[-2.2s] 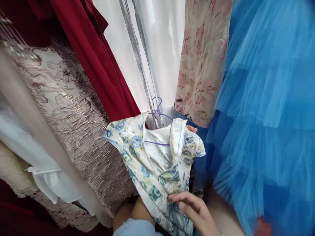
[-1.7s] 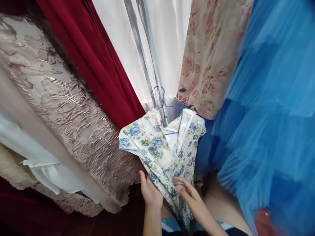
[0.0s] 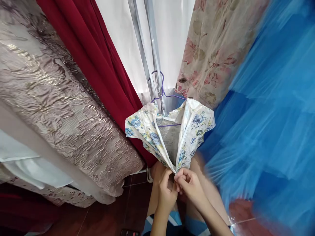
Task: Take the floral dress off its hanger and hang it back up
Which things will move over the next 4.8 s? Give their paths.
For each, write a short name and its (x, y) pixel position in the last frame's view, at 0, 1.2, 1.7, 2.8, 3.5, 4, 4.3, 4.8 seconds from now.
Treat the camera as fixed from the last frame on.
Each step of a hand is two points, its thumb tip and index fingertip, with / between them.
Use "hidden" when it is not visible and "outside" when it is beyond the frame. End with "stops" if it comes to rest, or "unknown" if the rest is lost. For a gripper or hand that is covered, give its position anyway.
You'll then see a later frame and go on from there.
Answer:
white dress with blue floral print: (168, 141) (161, 141) (166, 145) (169, 134) (180, 132) (184, 150) (179, 161) (159, 159)
left hand: (179, 179)/(178, 173) (167, 182)/(170, 180) (159, 119)/(163, 113) (141, 137)/(142, 134) (180, 133)/(182, 129) (166, 144)/(168, 136) (173, 154)/(177, 157) (125, 145)/(126, 151)
right hand: (175, 178)/(177, 182) (163, 109)/(162, 114) (168, 119)/(168, 123) (167, 151)/(169, 153) (172, 144)/(171, 134) (187, 130)/(185, 128) (184, 136)/(180, 138) (179, 113)/(176, 116)

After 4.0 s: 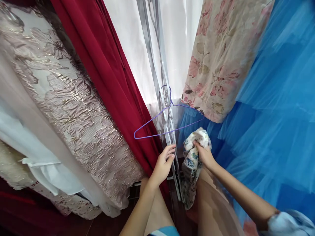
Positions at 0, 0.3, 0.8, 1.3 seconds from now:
white dress with blue floral print: (193, 161) (188, 172) (168, 170) (160, 157)
left hand: (175, 154)/(176, 146) (182, 165)/(186, 167) (136, 154)/(136, 160) (134, 127)/(139, 125)
right hand: (195, 140)/(193, 138) (193, 146)/(189, 148) (187, 123)/(184, 126) (179, 133)/(178, 136)

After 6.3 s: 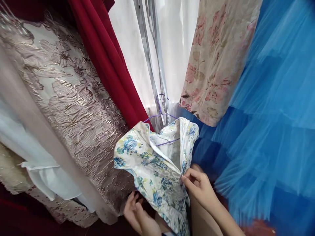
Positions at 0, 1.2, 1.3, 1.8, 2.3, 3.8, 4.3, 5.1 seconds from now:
white dress with blue floral print: (160, 170) (162, 156) (163, 156) (165, 158) (160, 154) (193, 199) (175, 184) (159, 163)
left hand: (141, 201)/(135, 196) (175, 197)/(177, 205) (177, 198)/(179, 202) (164, 139)/(168, 135) (125, 122)/(130, 123) (170, 204)/(174, 205) (152, 207)/(152, 188) (119, 143)/(125, 143)
right hand: (182, 177)/(185, 186) (169, 126)/(171, 130) (171, 128)/(173, 134) (170, 140)/(172, 143) (169, 154)/(172, 158) (188, 159)/(186, 163) (181, 137)/(183, 142) (179, 138)/(181, 142)

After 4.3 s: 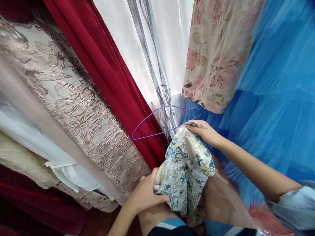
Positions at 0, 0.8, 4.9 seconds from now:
white dress with blue floral print: (185, 172) (167, 154) (172, 155)
left hand: (164, 193)/(163, 177) (126, 138)/(132, 138) unknown
right hand: (186, 127)/(189, 132) (184, 128)/(187, 132) (193, 176)/(190, 169)

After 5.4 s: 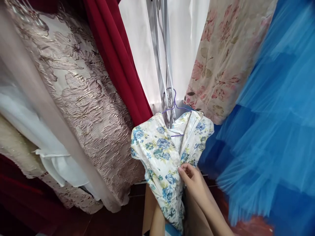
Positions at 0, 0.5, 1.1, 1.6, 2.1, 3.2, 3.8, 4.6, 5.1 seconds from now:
white dress with blue floral print: (168, 157) (170, 161) (173, 148) (172, 149) (174, 148) (180, 153) (189, 150) (183, 179) (171, 164)
right hand: (180, 168)/(180, 173) (185, 175)/(186, 182) (185, 179)/(187, 188) (181, 133)/(183, 137) (180, 125)/(183, 130) (181, 157)/(185, 161) (193, 138)/(189, 138) (200, 131)/(200, 136) (188, 126)/(188, 130)

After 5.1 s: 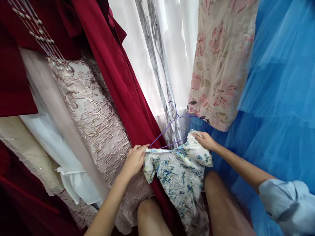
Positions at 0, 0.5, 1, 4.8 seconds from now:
white dress with blue floral print: (180, 177) (177, 163) (176, 167) (176, 172)
left hand: (145, 152)/(150, 149) (145, 142)/(148, 141) (148, 135)/(151, 133) (151, 191)/(152, 183)
right hand: (193, 135)/(194, 139) (196, 142)/(199, 147) (194, 145)/(196, 150) (195, 189)/(201, 200)

